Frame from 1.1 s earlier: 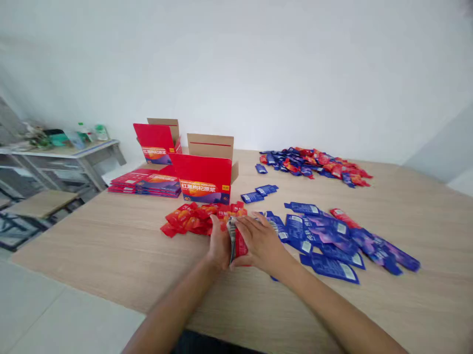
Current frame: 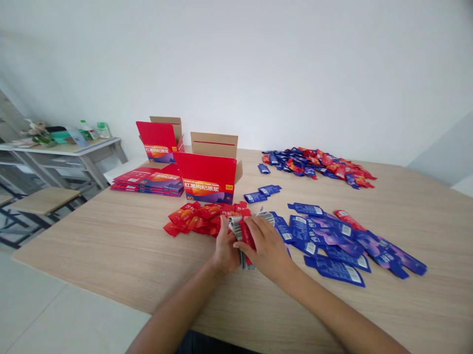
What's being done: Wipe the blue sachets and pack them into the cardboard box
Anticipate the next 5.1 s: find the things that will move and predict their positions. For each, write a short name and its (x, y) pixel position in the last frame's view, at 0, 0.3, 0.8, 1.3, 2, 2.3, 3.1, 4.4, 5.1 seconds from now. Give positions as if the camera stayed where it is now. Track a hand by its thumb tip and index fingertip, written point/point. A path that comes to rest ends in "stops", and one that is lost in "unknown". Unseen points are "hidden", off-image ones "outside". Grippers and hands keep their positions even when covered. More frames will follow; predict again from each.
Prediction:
grey striped cloth: (238, 234) (244, 221) (250, 217) (241, 245) (257, 254) (275, 272) (281, 287) (269, 263) (261, 263)
red sachet: (248, 237) (241, 235) (249, 246) (237, 224) (260, 219) (278, 210) (246, 215) (251, 211) hidden
red sachet: (348, 220) (348, 220) (348, 220) (348, 220) (348, 220) (348, 220) (348, 220) hidden (257, 239)
left hand: (224, 217)/(256, 221) (215, 214)/(249, 212) (218, 213)/(251, 216) (224, 213)/(250, 212) (241, 220)/(266, 228) (252, 232)/(280, 252) (257, 240)/(283, 257) (240, 221)/(275, 243) (240, 221)/(259, 226)
right hand: (238, 239)/(240, 219) (238, 245)/(234, 224) (256, 228)/(245, 224) (243, 238)/(238, 222) (257, 217)/(258, 206) (273, 201)/(268, 198) (249, 227)/(241, 218) unknown

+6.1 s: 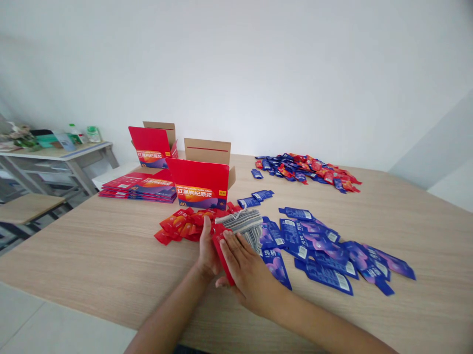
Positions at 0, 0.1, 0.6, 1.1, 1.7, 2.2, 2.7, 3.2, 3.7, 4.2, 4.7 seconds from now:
grey striped cloth: (245, 228) (252, 229) (264, 236) (255, 227) (241, 259) (232, 248) (232, 247) (234, 250) (236, 242) (239, 236) (234, 246)
red sachet: (222, 253) (225, 250) (233, 241) (231, 240) (239, 218) (240, 230) (239, 235) (244, 261) (250, 278) (237, 275) (244, 262)
left hand: (209, 218)/(236, 225) (212, 219)/(239, 221) (213, 222)/(247, 220) (208, 218)/(242, 214) (217, 221)/(254, 221) (207, 219)/(246, 218) (211, 220)/(249, 220) stops
right hand: (220, 281)/(218, 242) (221, 273)/(221, 237) (223, 263)/(230, 226) (228, 257)/(226, 233) (240, 234)/(236, 220) (239, 245)/(238, 230) (236, 251)/(236, 234) (233, 291)/(232, 232) (238, 278)/(232, 244) (229, 269)/(229, 237) (241, 275)/(231, 244)

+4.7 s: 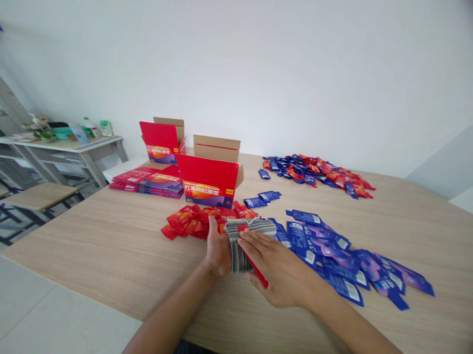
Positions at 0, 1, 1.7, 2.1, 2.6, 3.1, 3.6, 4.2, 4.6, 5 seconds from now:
grey striped cloth: (240, 246) (240, 252) (243, 237) (242, 232) (246, 232) (237, 244) (244, 228) (236, 247) (238, 249) (234, 246)
red sachet: (253, 264) (254, 246) (242, 236) (237, 232) (238, 250) (244, 254) (238, 264) (247, 261) (252, 255) (248, 251)
left hand: (215, 217)/(257, 222) (224, 214)/(253, 217) (234, 221)/(250, 227) (219, 215)/(248, 217) (219, 217)/(254, 219) (224, 221)/(256, 223) (215, 217)/(248, 215) (224, 220)/(256, 222) (229, 222)/(262, 227) (220, 218)/(253, 219)
right hand: (247, 276)/(238, 243) (261, 231)/(250, 234) (233, 272)/(228, 238) (228, 278)/(229, 239) (231, 264)/(229, 233) (235, 257)/(233, 229) (235, 266)/(230, 238) (244, 242)/(236, 227) (246, 236)/(242, 223) (246, 238)/(241, 222)

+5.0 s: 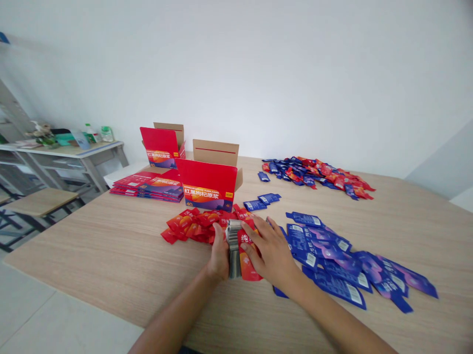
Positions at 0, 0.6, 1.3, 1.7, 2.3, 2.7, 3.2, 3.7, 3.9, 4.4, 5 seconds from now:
grey striped cloth: (234, 250) (250, 265) (249, 266) (258, 268) (253, 268) (238, 255) (242, 229) (218, 220) (213, 218) (230, 233) (270, 275)
red sachet: (248, 254) (260, 242) (259, 243) (268, 235) (257, 229) (238, 227) (221, 243) (266, 213) (255, 209) hidden hidden
left hand: (220, 221)/(253, 221) (234, 232)/(267, 232) (228, 228)/(265, 232) (237, 232)/(275, 240) (229, 226)/(268, 235) (215, 221)/(250, 218) (201, 219)/(234, 217) (187, 213)/(212, 204) (185, 213)/(206, 203) (204, 211)/(230, 208) (241, 230)/(281, 255)
right hand: (246, 241)/(241, 225) (256, 228)/(252, 216) (255, 230)/(253, 224) (265, 221)/(262, 215) (253, 235)/(254, 223) (240, 248)/(238, 228) (233, 272)/(225, 251) (289, 209)/(275, 213) (266, 217)/(260, 212) (271, 218)/(267, 211) (309, 236)/(317, 229)

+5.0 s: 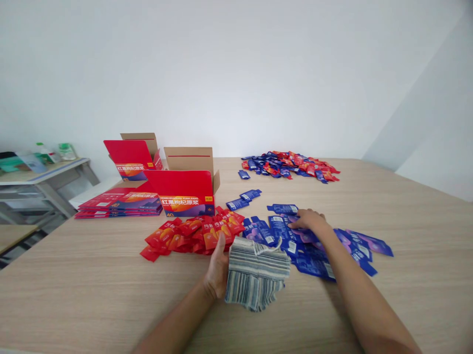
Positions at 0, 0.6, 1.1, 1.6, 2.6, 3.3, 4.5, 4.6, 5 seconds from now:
grey striped cloth: (255, 272) (236, 250) (229, 258) (224, 254) (233, 231) (233, 230) (217, 229) (216, 226) (216, 239)
blue sachet: (305, 231) (255, 208) (231, 228) (228, 237) (213, 219) (203, 231) (210, 225) (211, 229) (221, 259)
left hand: (224, 233)/(263, 250) (206, 227)/(243, 231) (211, 225)/(237, 224) (199, 229)/(234, 221) (190, 225)/(225, 213) (186, 229)/(215, 218) (178, 226)/(218, 213) (178, 226)/(217, 213) (184, 225)/(221, 214)
right hand: (291, 225)/(297, 217) (262, 201)/(265, 207) (240, 230)/(231, 221) (221, 270)/(222, 230) (196, 261)/(209, 217) (204, 268)/(199, 239) (206, 276)/(200, 241) (211, 280)/(201, 245) (214, 286)/(205, 242)

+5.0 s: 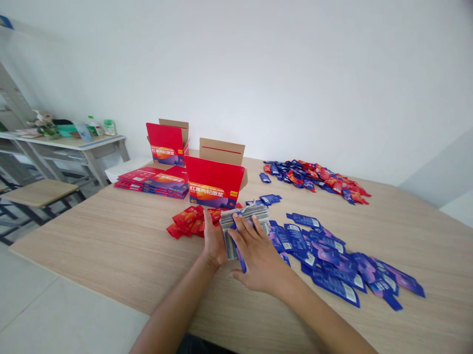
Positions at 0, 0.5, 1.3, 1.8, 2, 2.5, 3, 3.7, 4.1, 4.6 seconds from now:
grey striped cloth: (236, 231) (233, 234) (265, 233) (247, 253) (247, 249) (246, 249) (255, 228) (254, 228) (254, 226) (274, 247)
blue sachet: (239, 251) (241, 252) (237, 242) (254, 206) (256, 208) (253, 211) (230, 219) (227, 220) (226, 221) (234, 231)
left hand: (208, 212)/(244, 209) (207, 212)/(244, 208) (220, 217)/(251, 216) (224, 217)/(255, 216) (222, 216)/(254, 217) (220, 216)/(254, 218) (215, 217)/(245, 213) (209, 218)/(239, 211) (210, 219)/(237, 214) (223, 222)/(249, 222)
right hand: (230, 273)/(227, 231) (234, 266)/(230, 228) (223, 258)/(227, 219) (245, 223)/(242, 207) (249, 220)/(245, 208) (248, 218)/(257, 198) (234, 238)/(230, 217) (234, 238)/(229, 216) (233, 241)/(228, 220) (231, 241)/(235, 232)

